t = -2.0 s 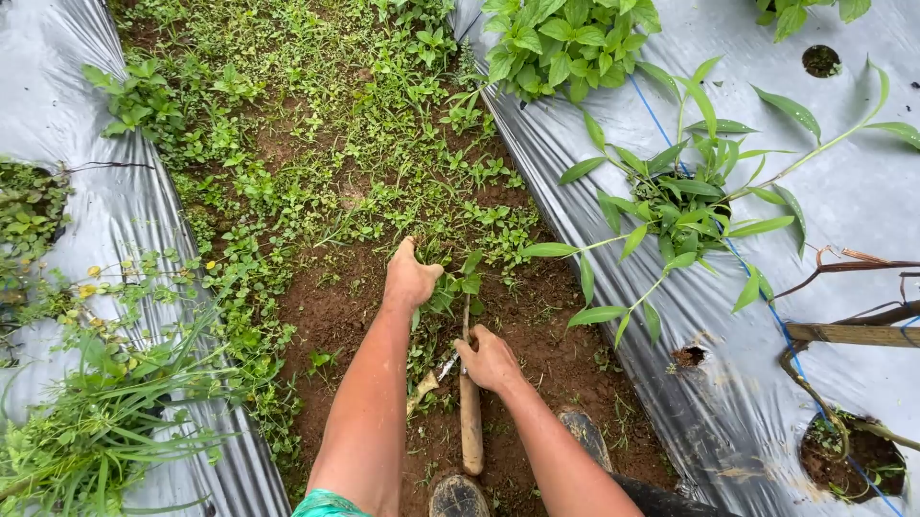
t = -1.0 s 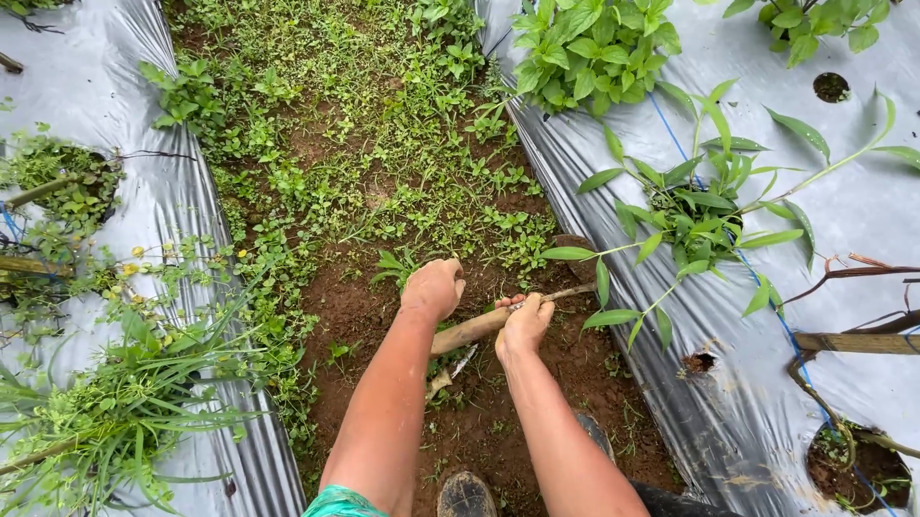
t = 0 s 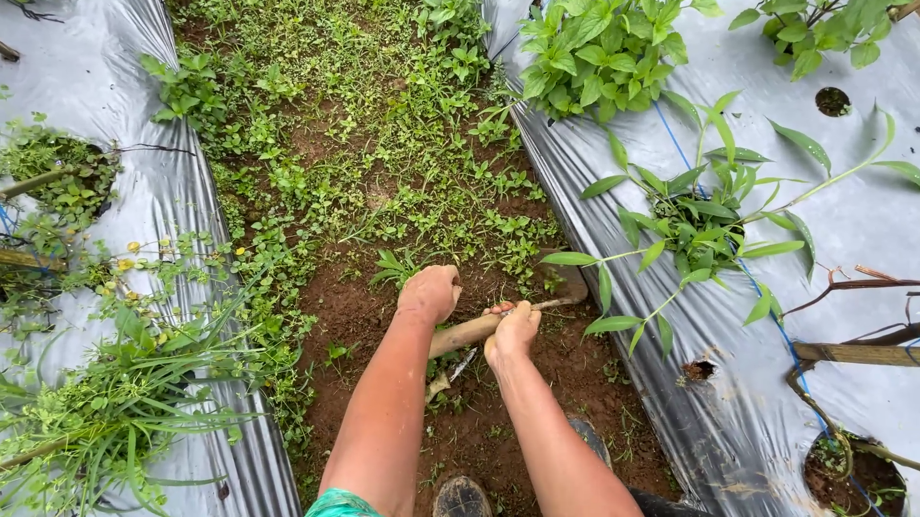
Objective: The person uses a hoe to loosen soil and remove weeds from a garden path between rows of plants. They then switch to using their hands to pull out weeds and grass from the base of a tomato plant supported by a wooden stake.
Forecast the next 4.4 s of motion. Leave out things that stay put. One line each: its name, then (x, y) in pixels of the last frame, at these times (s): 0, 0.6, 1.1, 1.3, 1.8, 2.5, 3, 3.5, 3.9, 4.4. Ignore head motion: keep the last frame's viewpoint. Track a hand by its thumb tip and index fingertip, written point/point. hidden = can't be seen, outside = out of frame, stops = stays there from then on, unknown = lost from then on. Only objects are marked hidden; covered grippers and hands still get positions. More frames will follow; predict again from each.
hand hoe with wooden handle: (509, 314) (492, 320) (497, 312) (512, 308) (513, 299) (513, 298) (515, 304) (517, 304) (512, 293) (505, 287)
right hand: (525, 302)/(521, 305) (499, 309)/(493, 311) (507, 300)/(505, 300) (530, 299)/(527, 301) (532, 289)/(527, 290) (532, 286)/(528, 287) (533, 292)/(528, 292) (535, 294)/(531, 294) (529, 279)/(525, 279) (524, 272)/(517, 273)

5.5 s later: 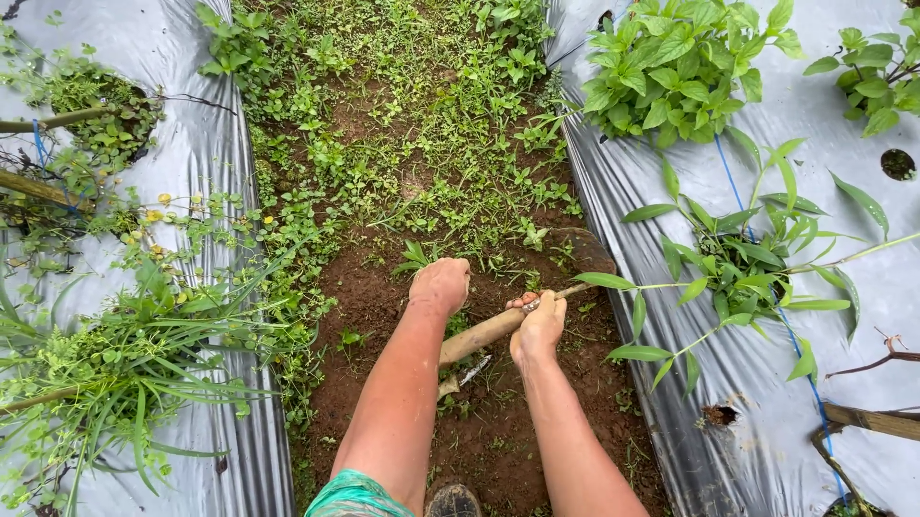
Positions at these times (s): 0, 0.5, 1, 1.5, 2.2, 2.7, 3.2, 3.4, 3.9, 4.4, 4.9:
hand hoe with wooden handle: (530, 307) (533, 325) (511, 333) (533, 319) (527, 323) (534, 301) (540, 286) (502, 296) (501, 302) (495, 306) (482, 317)
left hand: (464, 278)/(466, 284) (463, 280)/(463, 285) (456, 285)/(457, 290) (454, 287)/(457, 290) (446, 291)/(446, 295) (443, 291)/(443, 295) (438, 292)/(438, 296) stops
right hand: (550, 293)/(545, 293) (548, 311)/(544, 311) (527, 316)/(522, 317) (552, 306)/(545, 305) (542, 310)/(539, 310) (552, 290)/(549, 290) (555, 275)/(552, 275) (510, 284)/(506, 284) (508, 286)/(504, 285) (500, 290)/(495, 292) (487, 299)/(481, 301)

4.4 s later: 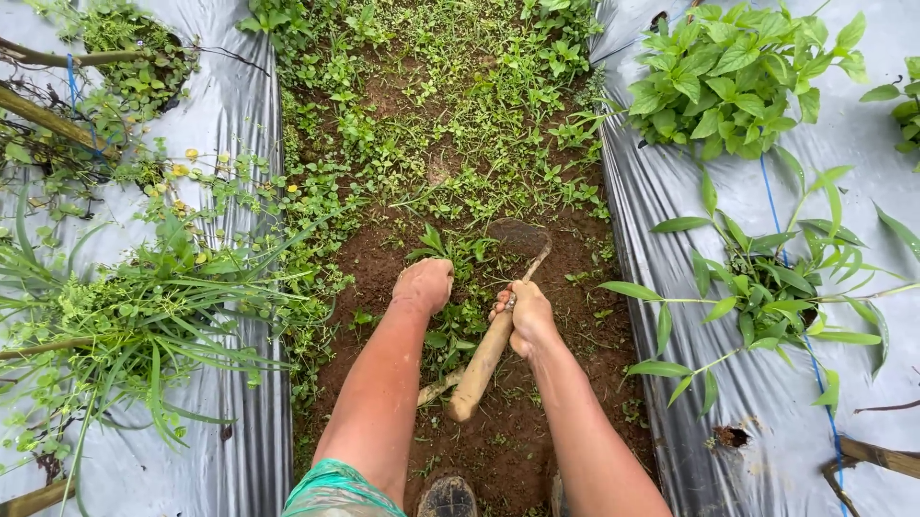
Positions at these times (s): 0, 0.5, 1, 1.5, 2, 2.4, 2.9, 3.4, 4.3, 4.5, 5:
hand hoe with wooden handle: (510, 302) (496, 311) (507, 316) (514, 318) (520, 292) (545, 291) (533, 293) (529, 294) (505, 325) (516, 296) (516, 324)
left hand: (449, 280)/(450, 285) (448, 280)/(450, 286) (444, 280)/(445, 285) (445, 281)/(446, 286) (435, 274)/(431, 272) (434, 279)/(430, 270) (447, 283)/(441, 285) (424, 298)/(427, 293) (423, 305)/(429, 300) (414, 305)/(420, 300) (405, 316)/(408, 321)
right hand: (518, 286)/(513, 287) (503, 293)/(497, 294) (517, 300)/(515, 300) (523, 304)/(521, 302) (529, 276)/(525, 274) (564, 270)/(581, 257) (549, 268)/(569, 249) (545, 266)/(563, 245) (502, 297)/(506, 271) (529, 265)/(545, 243) (519, 297)/(529, 270)

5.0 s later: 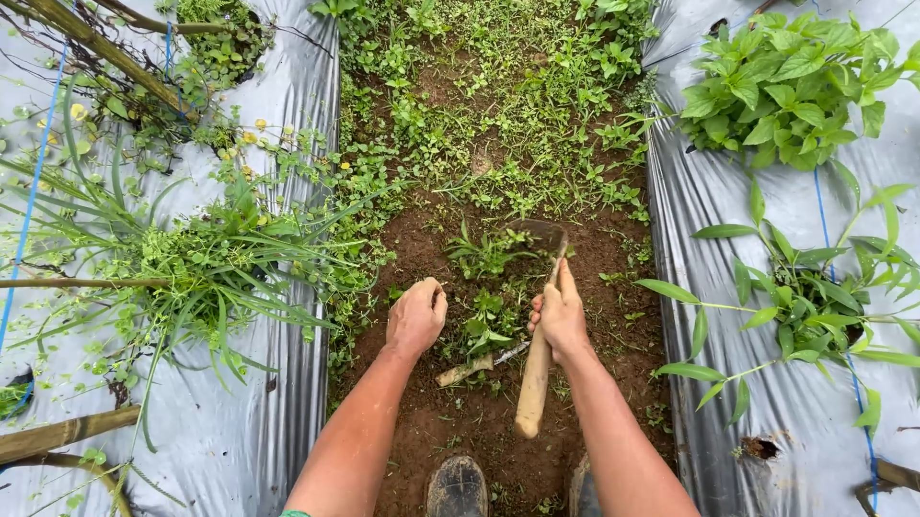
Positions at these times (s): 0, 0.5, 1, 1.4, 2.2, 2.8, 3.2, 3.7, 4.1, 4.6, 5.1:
hand hoe with wooden handle: (546, 316) (506, 355) (525, 353) (547, 366) (574, 360) (500, 380) (535, 332) (481, 378) (497, 352) (476, 382) (483, 386)
small knife with pale handle: (483, 362) (483, 362) (483, 362) (478, 371) (489, 260) (468, 257) (461, 259) (461, 259) (445, 243) stops
bunch of uprooted green weeds: (486, 310) (471, 310) (479, 319) (489, 316) (489, 316) (489, 316) (489, 316) (458, 295) (459, 288) (450, 307) (445, 314)
left hand: (438, 297)/(440, 304) (444, 280)/(442, 261) (471, 317)/(475, 290) (459, 379)/(464, 355) (468, 279)/(479, 246) (449, 306)/(444, 274) (439, 311)/(435, 287) (428, 307)/(421, 285) (429, 282)/(426, 260) (433, 313)/(424, 281) (464, 334)/(463, 295)
right hand: (553, 289)/(563, 264) (507, 344)/(519, 315) (529, 346)/(543, 312) (561, 352)/(582, 325) (592, 345)/(614, 326) (516, 367)/(541, 348) (552, 318)/(577, 301) (486, 361)/(502, 329) (506, 331)/(522, 298) (475, 363)/(486, 327) (482, 367)/(494, 329)

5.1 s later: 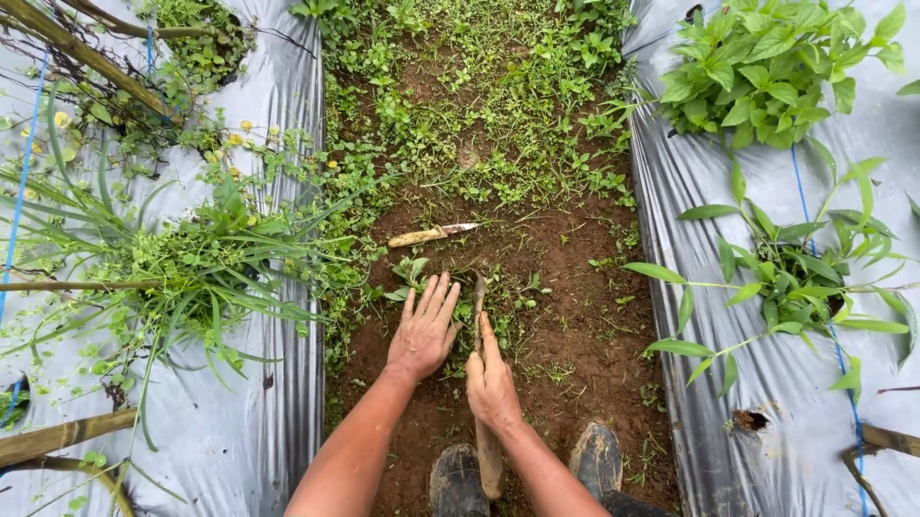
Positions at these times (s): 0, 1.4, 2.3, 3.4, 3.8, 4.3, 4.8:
hand hoe with wooden handle: (480, 371) (529, 348) (559, 356) (548, 356) (545, 358) (559, 354) (556, 358)
bunch of uprooted green weeds: (438, 302) (466, 298) (449, 314) (400, 327) (403, 306) (478, 286) (409, 313)
left hand: (459, 322)/(457, 284) (470, 289)/(450, 260) (450, 342)/(453, 310) (444, 360)/(414, 337) (433, 325)/(407, 297) (510, 332)/(499, 288) (427, 344)/(421, 326)
right hand: (478, 352)/(489, 315) (531, 334)/(548, 300) (573, 338)/(601, 310) (562, 336)/(588, 309) (558, 337)/(583, 310) (570, 336)/(599, 311) (570, 336)/(599, 309)

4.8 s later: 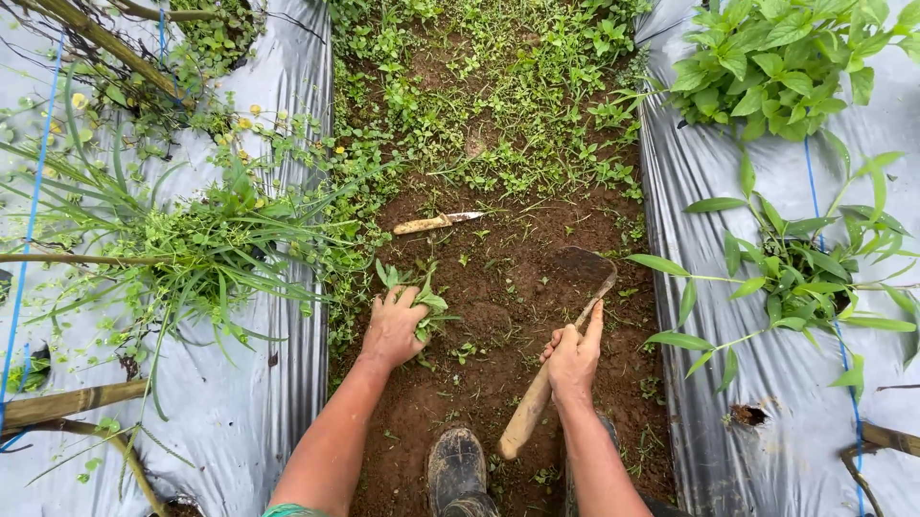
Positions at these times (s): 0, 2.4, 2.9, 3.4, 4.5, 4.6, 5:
hand hoe with wooden handle: (558, 350) (515, 289) (584, 195) (539, 241) (577, 197) (570, 213) (565, 231)
right hand: (572, 329)/(602, 303) (519, 266)/(532, 242) (593, 175)/(615, 157) (541, 221)/(557, 197) (582, 180)/(594, 174) (576, 199)/(588, 188) (571, 209)/(582, 191)

